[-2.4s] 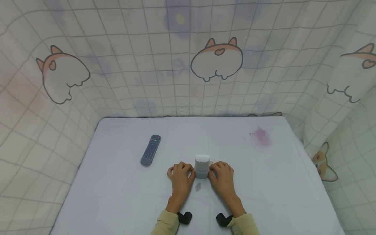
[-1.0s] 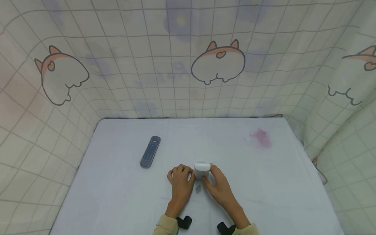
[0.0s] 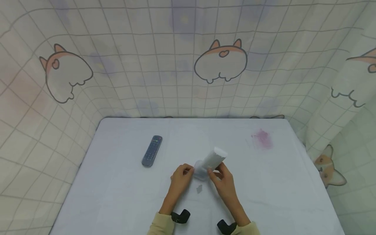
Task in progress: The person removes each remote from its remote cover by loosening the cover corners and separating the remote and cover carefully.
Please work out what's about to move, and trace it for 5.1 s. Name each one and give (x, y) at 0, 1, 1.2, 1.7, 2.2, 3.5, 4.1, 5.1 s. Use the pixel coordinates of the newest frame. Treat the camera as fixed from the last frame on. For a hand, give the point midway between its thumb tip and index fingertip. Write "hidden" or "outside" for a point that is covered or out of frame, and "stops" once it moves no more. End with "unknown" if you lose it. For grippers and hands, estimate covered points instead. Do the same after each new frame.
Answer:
white remote control: (212, 161) (218, 162) (216, 163) (213, 166) (210, 171) (206, 181) stops
translucent silicone remote cover: (201, 171) (200, 166) (198, 165) (194, 166) (192, 166) (199, 163) (197, 168) (198, 166)
left hand: (193, 167) (194, 164) (192, 164) (188, 163) (185, 161) (192, 154) (191, 159) (190, 155)
right hand: (208, 163) (212, 163) (211, 164) (216, 166) (220, 169) (209, 182) stops

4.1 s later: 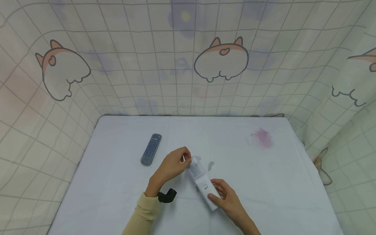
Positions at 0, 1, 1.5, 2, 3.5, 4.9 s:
left hand: (190, 158) (189, 153) (190, 153) (187, 153) (181, 158) (184, 159)

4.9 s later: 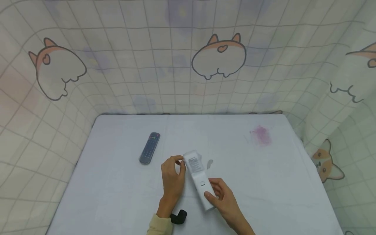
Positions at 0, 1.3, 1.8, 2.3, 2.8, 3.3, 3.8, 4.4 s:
white remote control: (200, 181) (205, 191) (212, 190) (214, 178) (215, 170) (217, 171) (220, 173) (220, 175)
translucent silicone remote cover: (193, 162) (191, 177) (193, 179) (193, 170) (191, 164) stops
left hand: (183, 158) (193, 160) (192, 166) (189, 159) (186, 154) stops
right hand: (204, 183) (212, 191) (218, 187) (220, 175) (221, 168) (224, 169) (227, 170) (227, 171)

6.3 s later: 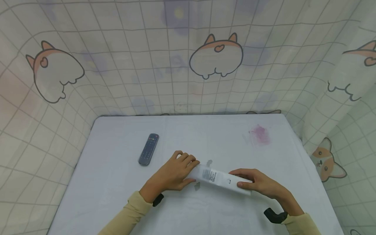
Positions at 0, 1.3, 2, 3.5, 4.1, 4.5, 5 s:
white remote control: (225, 180) (224, 180) (224, 180) (226, 180) (222, 177) (216, 176) (211, 179)
translucent silicone remote cover: (196, 172) (196, 172) (196, 172) (197, 170) (190, 156) (189, 150) (186, 150)
left hand: (197, 169) (195, 169) (193, 170) (193, 166) (187, 151) stops
right hand: (232, 176) (230, 176) (231, 176) (233, 177) (228, 176) (223, 176) (217, 179)

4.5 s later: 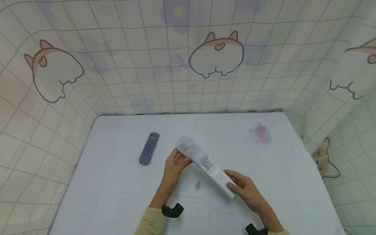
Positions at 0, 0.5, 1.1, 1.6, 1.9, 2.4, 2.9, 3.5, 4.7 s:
white remote control: (217, 175) (212, 178) (202, 183) (198, 185) (196, 185) (197, 187) (198, 188) (198, 185) (198, 181)
translucent silicone remote cover: (190, 149) (187, 150) (183, 151) (180, 153) (178, 153) (179, 154) (179, 154) (179, 152) (178, 147)
left hand: (188, 150) (186, 149) (185, 149) (181, 150) (179, 150) (180, 150) (179, 150) (179, 147) (178, 143)
right hand: (223, 176) (218, 179) (207, 183) (203, 186) (202, 186) (203, 188) (204, 188) (204, 186) (203, 182)

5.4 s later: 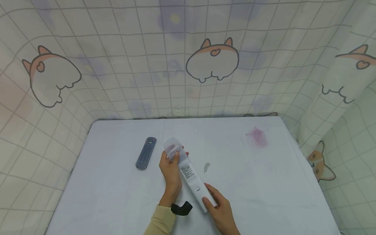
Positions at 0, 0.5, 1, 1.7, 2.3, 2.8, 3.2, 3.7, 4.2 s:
white remote control: (196, 185) (196, 188) (198, 188) (203, 189) (205, 192) stops
translucent silicone remote cover: (176, 151) (175, 152) (173, 150) (180, 140) (185, 135) (189, 133) (191, 132) stops
left hand: (176, 147) (176, 147) (173, 145) (180, 134) (186, 131) (186, 129) (188, 128) (187, 130) (186, 130)
right hand: (201, 186) (202, 188) (204, 188) (208, 189) (210, 192) stops

